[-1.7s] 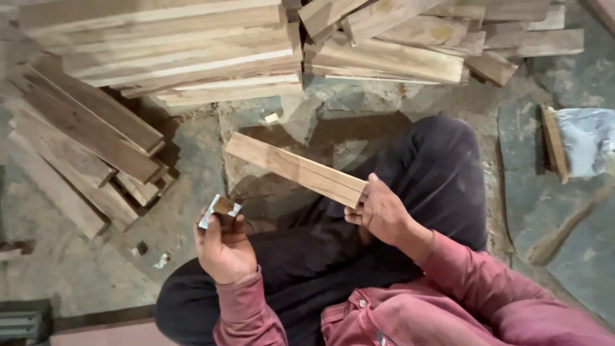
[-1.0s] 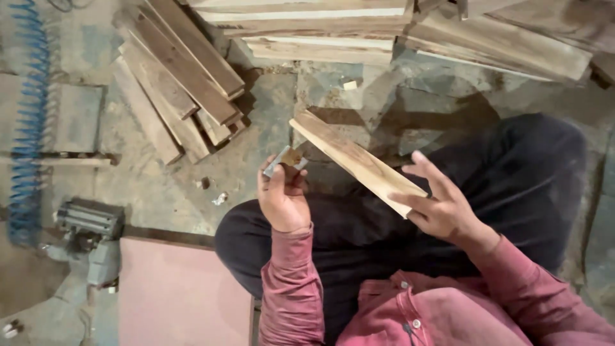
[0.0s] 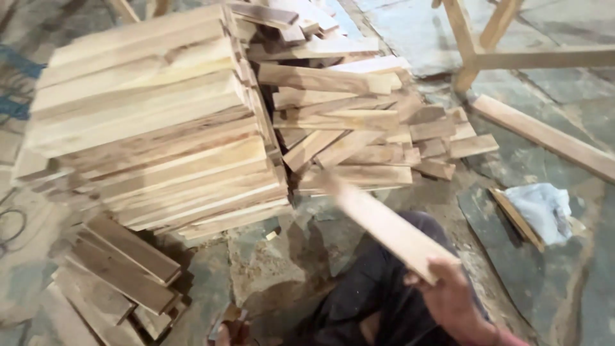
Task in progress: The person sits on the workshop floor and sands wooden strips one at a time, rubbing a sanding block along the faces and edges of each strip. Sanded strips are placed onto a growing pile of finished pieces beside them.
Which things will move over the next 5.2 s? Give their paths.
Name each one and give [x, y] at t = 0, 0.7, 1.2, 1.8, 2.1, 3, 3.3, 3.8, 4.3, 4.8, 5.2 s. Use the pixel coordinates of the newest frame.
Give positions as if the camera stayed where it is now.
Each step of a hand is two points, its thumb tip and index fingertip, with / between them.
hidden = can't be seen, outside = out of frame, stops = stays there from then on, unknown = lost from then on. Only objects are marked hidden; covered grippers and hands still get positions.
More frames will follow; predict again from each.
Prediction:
small flat sanding block: [233, 332] [245, 327] [261, 315] [231, 305] outside [208, 341] [220, 307] [252, 264] [259, 269] [252, 258] [258, 268]
wooden strip: [133, 248] [133, 248] [133, 248] [173, 269] [263, 288] [296, 286] [321, 257] [323, 250] [329, 245] [329, 247] [331, 250]
right hand: [429, 259]/[413, 256] [288, 225]/[282, 224] [176, 279]/[192, 270] [212, 287]/[211, 275] [322, 285]/[313, 294] [354, 274]/[340, 281] [374, 244]/[366, 233] [370, 248]/[373, 222] [372, 245]/[375, 221] [374, 248]/[377, 223] [375, 247]/[379, 229]

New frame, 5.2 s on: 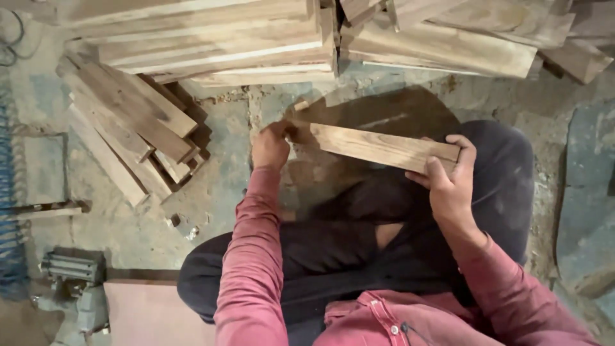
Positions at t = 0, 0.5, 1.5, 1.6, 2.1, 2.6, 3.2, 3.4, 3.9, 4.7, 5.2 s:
small flat sanding block: [289, 133] [289, 145] [243, 138] [223, 149] [249, 157] [256, 155] [260, 156] [294, 170] [412, 166] [417, 173] [418, 173]
wooden strip: [375, 147] [374, 155] [361, 159] [358, 161] [345, 193] [338, 160] [331, 145] [340, 137] [368, 133] [370, 136] [371, 140]
left hand: [283, 133]/[293, 126] [283, 145]/[292, 139] [246, 141]/[248, 130] [226, 151]/[225, 142] [252, 161]/[246, 151] [255, 159]/[252, 151] [260, 159]/[260, 152] [300, 168]/[302, 157] [399, 185]/[416, 165] [406, 194]/[421, 174] [402, 184]/[420, 160]
right hand: [432, 159]/[447, 138] [431, 160]/[448, 135] [445, 155]/[430, 135] [422, 162]/[417, 146] [388, 220]/[392, 166] [407, 199]/[394, 156] [395, 193]/[380, 160] [432, 154]/[395, 156] [434, 153]/[396, 139] [427, 160]/[401, 148] [427, 163]/[398, 152]

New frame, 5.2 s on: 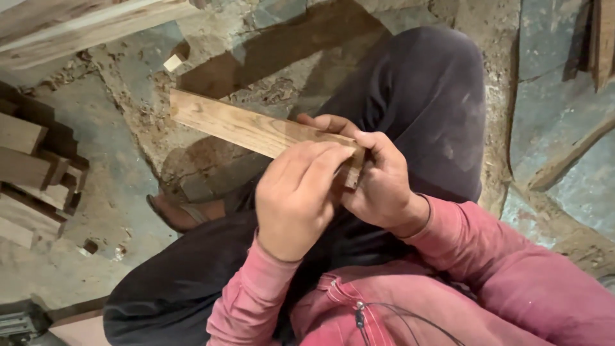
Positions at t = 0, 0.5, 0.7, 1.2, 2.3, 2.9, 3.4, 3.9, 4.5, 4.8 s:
small flat sanding block: [344, 163] [345, 168] [345, 175] [322, 173] [331, 209] [95, 234] [92, 218] [85, 228] [96, 198] [102, 190]
wooden strip: [264, 134] [266, 135] [266, 137] [259, 145] [250, 151] [220, 203] [159, 110] [294, 111] [315, 109] [307, 112]
left hand: [328, 179]/[342, 147] [335, 195]/[350, 168] [333, 201]/[349, 175] [301, 204]/[316, 172] [317, 214]/[329, 195] [99, 233]/[84, 229] [92, 217]/[77, 212] [82, 227]/[74, 218] [98, 198]/[86, 195] [104, 190]/[91, 184]
right hand: [360, 130]/[318, 124] [357, 140]/[315, 127] [358, 142]/[317, 128] [353, 143]/[307, 132] [344, 155]/[302, 131] [266, 245]/[247, 149] [173, 127]/[191, 113] [308, 135]/[306, 118] [344, 125]/[346, 120] [339, 129]/[337, 116]

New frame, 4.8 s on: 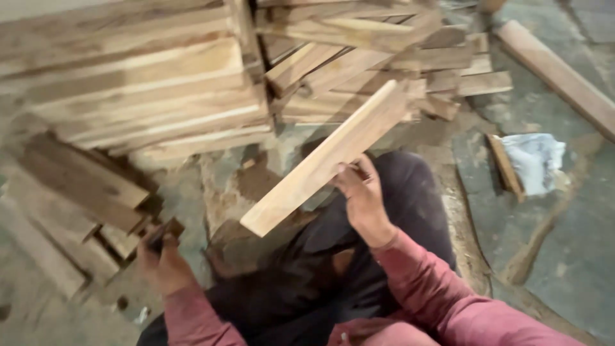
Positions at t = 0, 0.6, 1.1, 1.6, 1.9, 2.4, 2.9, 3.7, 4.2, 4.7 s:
small flat sanding block: [163, 235] [180, 217] [193, 210] [186, 220] [158, 223] [110, 261] [161, 234] [246, 203] [233, 200] [243, 207]
wooden strip: [327, 159] [341, 169] outside hidden hidden hidden hidden hidden hidden hidden
wooden strip: [82, 195] [82, 195] [82, 195] [82, 195] [82, 195] [157, 195] [281, 212] [297, 196] [304, 199] [301, 200]
left hand: [164, 235]/[158, 229] [180, 216]/[178, 216] [194, 211]/[192, 208] [184, 221]/[177, 215] [160, 223]/[155, 213] [109, 260]/[105, 253] [156, 239]/[151, 231] [249, 208]/[250, 203] [231, 198]/[231, 195] [238, 207]/[238, 203]
right hand: [343, 167]/[342, 161] [373, 144]/[370, 147] outside [202, 205]/[205, 200] [140, 242]/[137, 200] [212, 206]/[214, 208] [339, 203]/[331, 202] [345, 193]/[340, 179] [346, 196]/[342, 181] [344, 199]/[342, 182]

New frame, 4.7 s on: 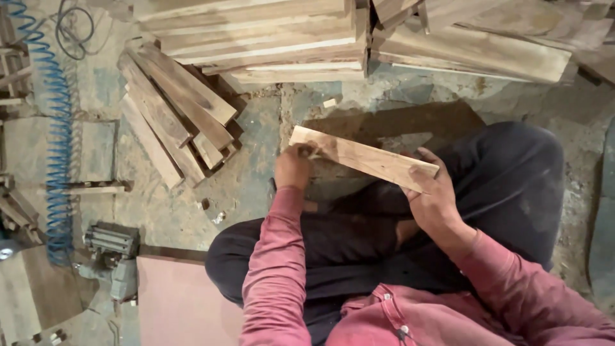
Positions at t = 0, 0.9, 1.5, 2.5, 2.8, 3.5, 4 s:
small flat sanding block: [309, 151] [290, 150] [305, 158] [309, 155] [359, 171] [375, 162] [333, 153]
left hand: [304, 150]/[306, 146] [293, 148]/[290, 144] [310, 168]/[309, 166] [307, 156]/[312, 151] [349, 171]/[358, 160] [366, 163]/[371, 155] [333, 159]/[339, 147]
right hand: [415, 169]/[419, 148] [411, 168]/[414, 152] [413, 167]/[415, 152] [414, 165]/[414, 153] [412, 165]/[409, 152] [422, 158]/[411, 153] [424, 159]/[412, 154]

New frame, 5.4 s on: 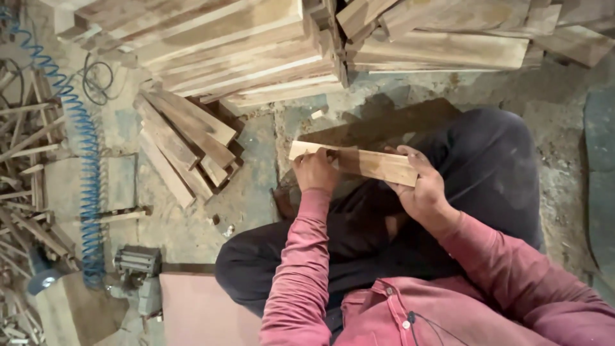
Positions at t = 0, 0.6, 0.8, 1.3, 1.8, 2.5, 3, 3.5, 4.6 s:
small flat sanding block: [330, 155] [325, 158] [325, 159] [330, 159] [332, 151] [340, 174] [282, 158] [288, 164] [291, 152]
wooden strip: [354, 162] [350, 163] [352, 164] [353, 166] [348, 165] [348, 167] [342, 165] stops
left hand: [333, 159]/[325, 158] [327, 165]/[327, 158] [322, 168]/[322, 166] [329, 160]/[329, 155] [329, 153]/[330, 150] [333, 170]/[333, 165] [281, 161]/[281, 157] [286, 169]/[291, 164] [292, 154]/[292, 149]
right hand: [413, 156]/[401, 149] [413, 157]/[401, 149] [413, 157]/[401, 150] [416, 157]/[401, 149] [412, 157]/[400, 149] [413, 157]/[400, 146] [406, 155]/[393, 149] [403, 154]/[390, 148] [400, 156]/[387, 153]

